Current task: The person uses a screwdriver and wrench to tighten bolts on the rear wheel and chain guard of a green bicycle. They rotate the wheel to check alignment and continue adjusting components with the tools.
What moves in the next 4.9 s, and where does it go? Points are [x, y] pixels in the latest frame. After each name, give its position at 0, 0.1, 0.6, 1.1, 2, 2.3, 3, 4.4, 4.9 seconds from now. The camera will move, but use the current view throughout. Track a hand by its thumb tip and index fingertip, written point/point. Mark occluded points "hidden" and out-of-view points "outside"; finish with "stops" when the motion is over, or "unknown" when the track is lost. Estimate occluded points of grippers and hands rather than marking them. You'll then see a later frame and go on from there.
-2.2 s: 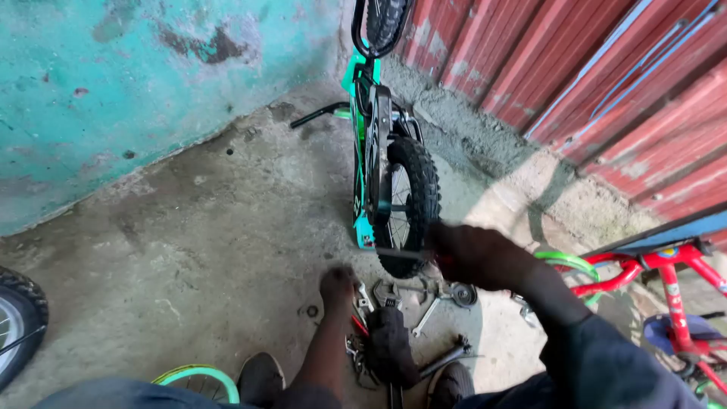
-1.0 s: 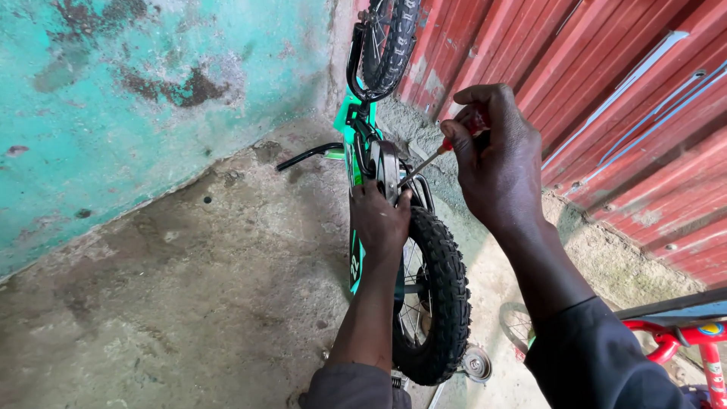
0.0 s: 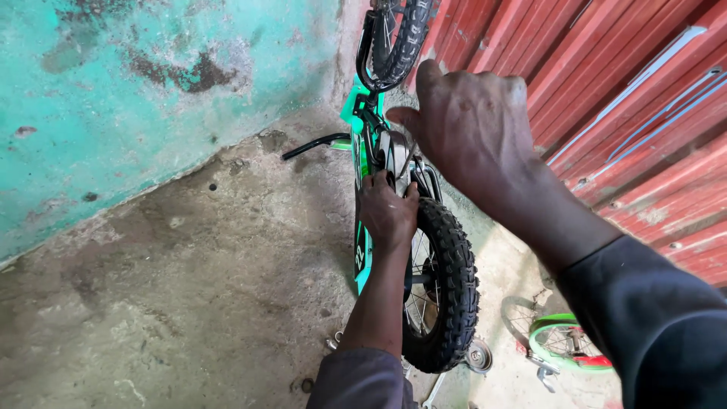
red-handled screwdriver: [413, 148] [415, 145] [405, 164] [405, 163] [408, 144] [405, 147] hidden [427, 127] [428, 141]
left hand: [413, 184]/[385, 173] [412, 183]/[384, 172] [400, 170]/[408, 164] [406, 156]/[413, 165] [411, 165]/[415, 149] [406, 141]/[414, 141] [408, 135]/[409, 152] [427, 135]/[438, 132] [414, 164]/[416, 142]
right hand: [386, 112]/[441, 100] [395, 103]/[450, 89] [361, 93]/[416, 128] [369, 107]/[404, 120] [382, 112]/[422, 125] [415, 127]/[396, 127] [405, 99]/[424, 104] [430, 96]/[440, 100] [424, 106]/[437, 120]

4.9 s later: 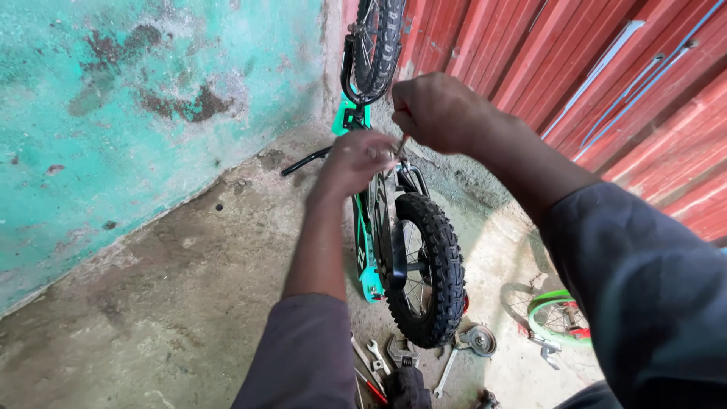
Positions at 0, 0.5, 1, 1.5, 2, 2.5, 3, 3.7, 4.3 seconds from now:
red-handled screwdriver: [403, 141] [413, 142] [402, 138] [391, 134] [387, 136] [395, 129] [388, 129] [393, 135] [405, 118]
left hand: [396, 162]/[396, 144] [315, 183]/[284, 184] [395, 136]/[410, 128] [394, 134]/[400, 122] [397, 138]/[399, 130] [408, 136]/[405, 129] [404, 135]/[402, 124] [398, 139]/[400, 140] [406, 138]/[414, 128]
right hand: [396, 113]/[408, 123] [419, 113]/[428, 120] [377, 91]/[393, 96] [373, 110]/[377, 94] [392, 101]/[409, 102] [383, 126]/[380, 109] [375, 106]/[393, 116] [380, 111]/[415, 115] [387, 128]/[385, 114]

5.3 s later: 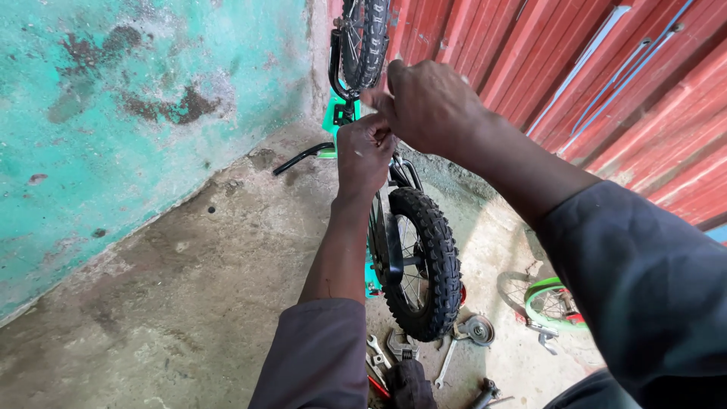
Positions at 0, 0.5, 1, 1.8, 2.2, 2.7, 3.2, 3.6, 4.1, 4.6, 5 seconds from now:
red-handled screwdriver: [392, 119] [391, 122] [382, 126] [369, 131] [378, 132] [386, 148] hidden hidden hidden hidden hidden
left hand: [394, 131]/[400, 135] [398, 127]/[404, 131] [369, 133]/[374, 142] [383, 135]/[385, 131] [386, 129]/[394, 138] [383, 141]/[398, 144] [385, 148]/[387, 145] [385, 144]/[399, 131] [380, 146]/[394, 143] [381, 142]/[395, 128] [378, 146]/[389, 136]
right hand: [373, 94]/[396, 102] [398, 114]/[394, 128] [339, 98]/[373, 111] [357, 129]/[351, 120] [384, 116]/[376, 122] [400, 125]/[380, 114] [378, 119]/[392, 100] [381, 122]/[388, 105] [386, 136]/[370, 120] [374, 129]/[371, 115] [382, 117]/[382, 108]

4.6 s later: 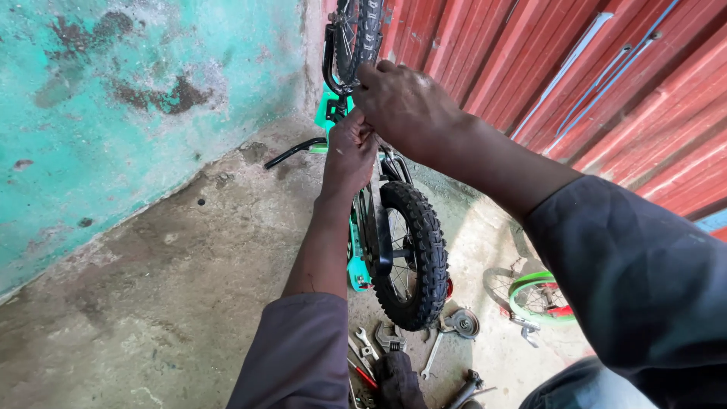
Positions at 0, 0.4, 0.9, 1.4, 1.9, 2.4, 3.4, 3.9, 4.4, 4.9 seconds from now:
red-handled screwdriver: hidden hidden hidden [396, 127] [374, 140] [395, 110] [300, 264] [302, 266] stops
left hand: [376, 131]/[390, 117] [374, 136]/[384, 125] [392, 132]/[396, 120] [400, 125]/[409, 133] [376, 131]/[381, 132] [363, 148]/[376, 151] [271, 260]/[275, 275] [274, 263]/[278, 280] stops
right hand: [370, 117]/[367, 104] [378, 106]/[377, 97] [386, 100]/[394, 95] [388, 103]/[409, 118] [389, 114]/[370, 95] [423, 147]/[425, 133] [401, 229]/[428, 196] stops

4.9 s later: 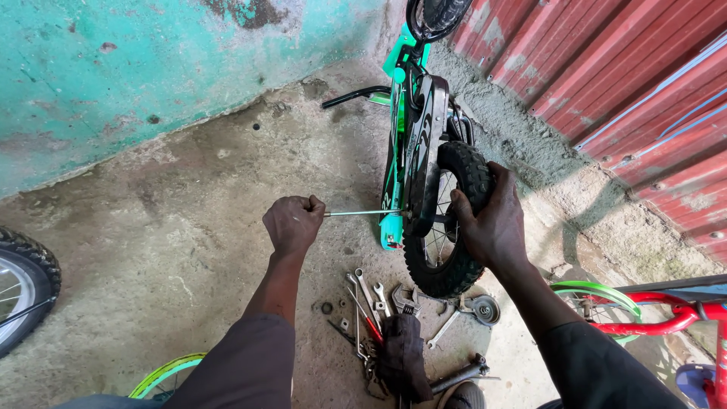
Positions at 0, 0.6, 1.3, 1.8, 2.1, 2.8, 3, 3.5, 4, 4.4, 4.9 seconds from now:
red-handled screwdriver: [338, 214] [337, 210] [338, 208] [342, 203] [343, 195] [345, 202] [344, 193] [344, 185] stops
green child's bicycle: [423, 141] [424, 139] [424, 139] [426, 138] [427, 136] [434, 136] [437, 136] [436, 137] [437, 144] [439, 151] [437, 151]
left hand: [313, 202]/[312, 218] [311, 200]/[311, 215] [311, 196]/[310, 212] [317, 191]/[316, 200] [296, 182]/[298, 177] [299, 184]/[305, 187] [306, 177]/[306, 175] [307, 155]/[306, 178] [311, 168]/[303, 177] [302, 163]/[303, 156] [307, 170]/[301, 163]
right hand: [454, 190]/[491, 161] [456, 188]/[491, 161] [455, 187]/[491, 161] [456, 187]/[491, 161] [457, 189]/[492, 161] [463, 200]/[492, 166] [464, 195]/[492, 161] [465, 195]/[492, 163] [464, 195]/[493, 164] [469, 187]/[492, 164] [460, 199]/[494, 178]

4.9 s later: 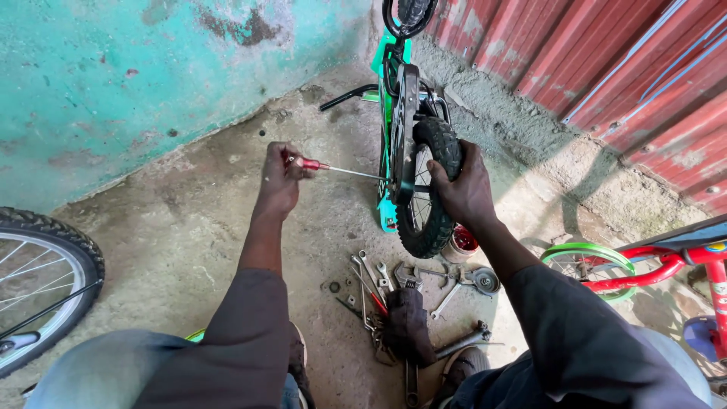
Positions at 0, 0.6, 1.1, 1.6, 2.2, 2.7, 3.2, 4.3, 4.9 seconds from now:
red-handled screwdriver: [333, 168] [332, 175] [334, 170] [331, 171] [330, 172] [332, 166] [328, 191] [382, 211] [379, 213]
left hand: [300, 156]/[294, 150] [286, 149]/[290, 162] [286, 149]/[291, 152] [305, 149]/[277, 140] [304, 150]/[287, 160] [308, 146]/[299, 151] [337, 162]/[325, 162] [395, 182]/[391, 184] [385, 184]/[387, 190]

